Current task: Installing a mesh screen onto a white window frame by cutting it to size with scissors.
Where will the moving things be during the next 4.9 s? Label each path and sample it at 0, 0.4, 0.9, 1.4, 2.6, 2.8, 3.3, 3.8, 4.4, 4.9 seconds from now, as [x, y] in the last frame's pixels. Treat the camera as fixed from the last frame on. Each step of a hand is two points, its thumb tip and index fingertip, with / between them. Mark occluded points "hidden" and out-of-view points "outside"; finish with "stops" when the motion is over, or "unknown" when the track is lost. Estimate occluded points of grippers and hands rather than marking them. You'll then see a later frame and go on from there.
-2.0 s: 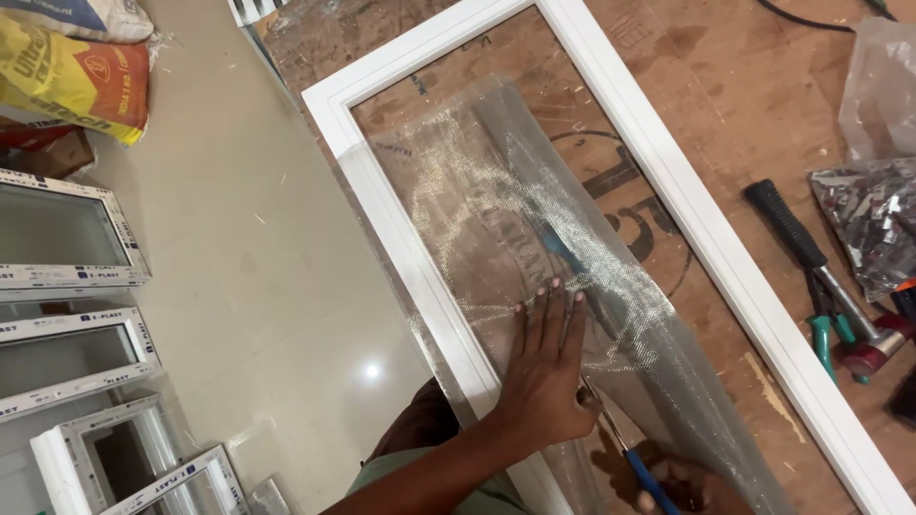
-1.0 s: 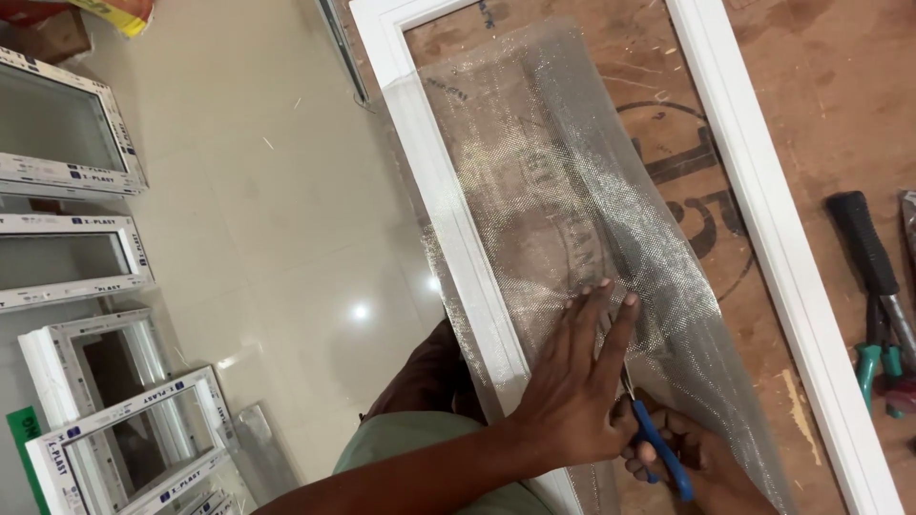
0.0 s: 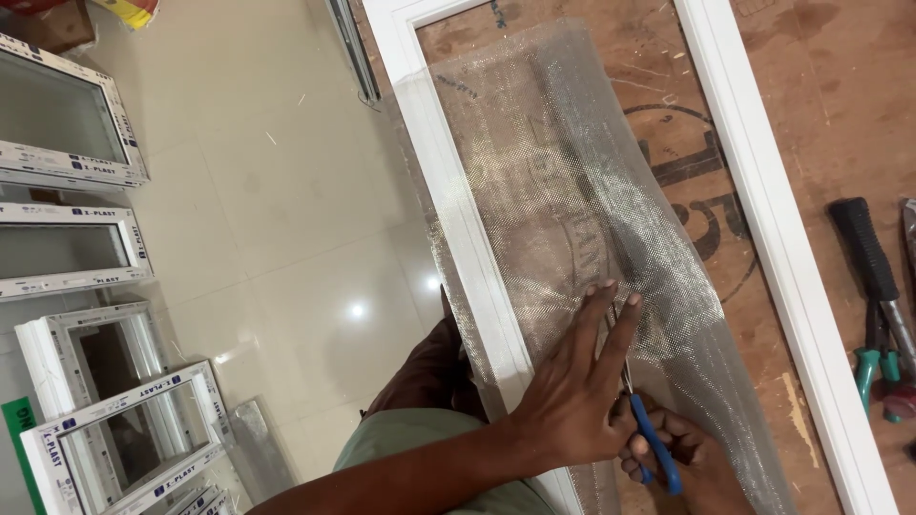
blue-handled scissors: [638, 409] [642, 408] [643, 401] [641, 395] [640, 371] [635, 354] [636, 341] [627, 324] stops
silver mesh screen sheet: [580, 257] [585, 258] [577, 256] [576, 256] [568, 254] [564, 248] [556, 246] [551, 246] stops
left hand: [628, 410]/[629, 296] [628, 402]/[612, 293] [622, 407]/[607, 291] [625, 405]/[604, 291] [609, 402]/[576, 297] [617, 403]/[580, 304] [606, 400]/[577, 295] [601, 402]/[578, 301] stops
right hand: [636, 444]/[632, 433] [643, 445]/[642, 439] [648, 443]/[646, 437] [642, 436]/[644, 429] [644, 412]/[647, 410] [635, 393]/[644, 395] [638, 381]/[645, 384] [629, 361]/[630, 364] [628, 359]/[638, 357] [629, 358]/[637, 358]

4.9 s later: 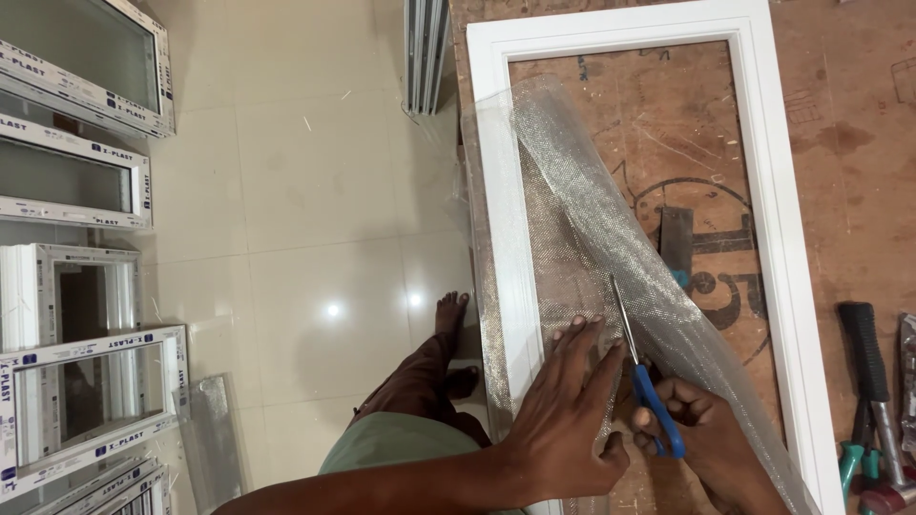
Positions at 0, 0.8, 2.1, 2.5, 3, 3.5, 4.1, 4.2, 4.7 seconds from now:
blue-handled scissors: [640, 370] [637, 352] [634, 328] [632, 319] [630, 313] [626, 301] [621, 289] [620, 287] [615, 274]
silver mesh screen sheet: [594, 286] [588, 278] [578, 270] [575, 269] [576, 269] [575, 263] [572, 259] stops
right hand: [635, 410]/[640, 412] [638, 390]/[637, 392] [631, 368]/[629, 369] [633, 359]/[633, 359] [629, 355]/[632, 359] [624, 341]/[630, 346] [618, 329]/[626, 335] [616, 325]/[624, 331] [610, 314]/[624, 321]

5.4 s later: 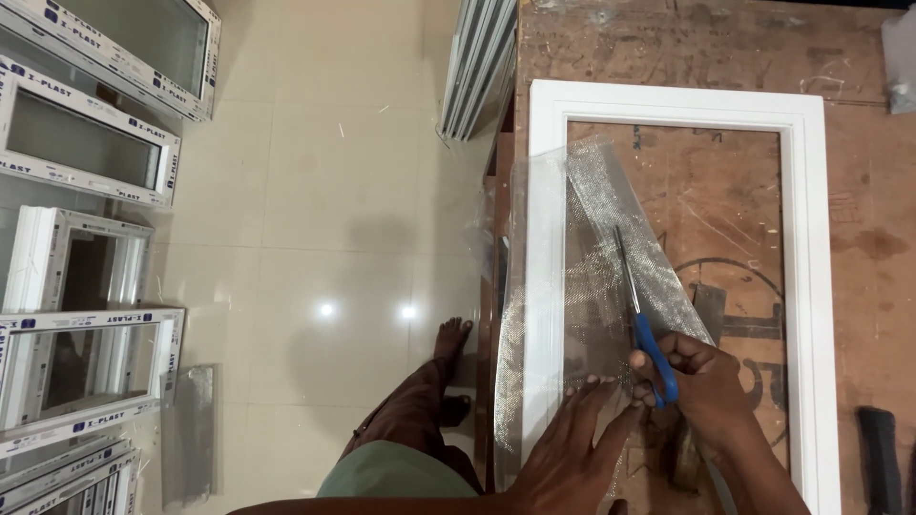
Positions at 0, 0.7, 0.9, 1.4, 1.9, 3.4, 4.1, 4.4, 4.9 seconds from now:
blue-handled scissors: [640, 318] [647, 323] [641, 321] [633, 312] [631, 293] [627, 279] [619, 264] stops
silver mesh screen sheet: [601, 308] [600, 291] [598, 292] [592, 287] [589, 279] [587, 277] [581, 273] stops
left hand: [651, 504]/[630, 403] [611, 159]/[582, 116] [611, 170]/[579, 157] [609, 167]/[572, 164] [611, 161]/[584, 164] [604, 160]/[602, 157] [597, 166]/[619, 152] [597, 167]/[620, 152] [599, 175]/[620, 156]
right hand: [631, 357]/[640, 369] [635, 360]/[644, 373] [629, 358]/[640, 370] [623, 350]/[634, 362] [617, 327]/[630, 346] [617, 319]/[621, 327] [607, 300]/[613, 310] [605, 296]/[615, 307] [605, 292]/[609, 307]

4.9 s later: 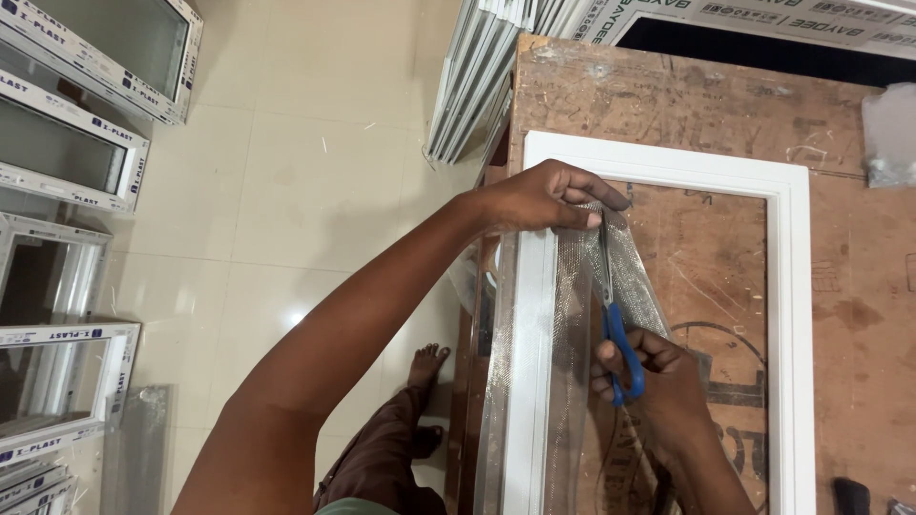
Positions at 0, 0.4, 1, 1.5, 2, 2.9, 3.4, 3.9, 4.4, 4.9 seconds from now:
silver mesh screen sheet: [575, 325] [575, 325] [571, 326] [568, 326] [566, 327] [561, 328] [559, 330] [557, 328] stops
left hand: [601, 226]/[622, 205] [599, 233]/[620, 208] [598, 242]/[623, 209] [596, 246]/[624, 216] [593, 248]/[622, 218] [587, 255]/[623, 224] [581, 260]/[620, 226] [578, 261]/[623, 229] stops

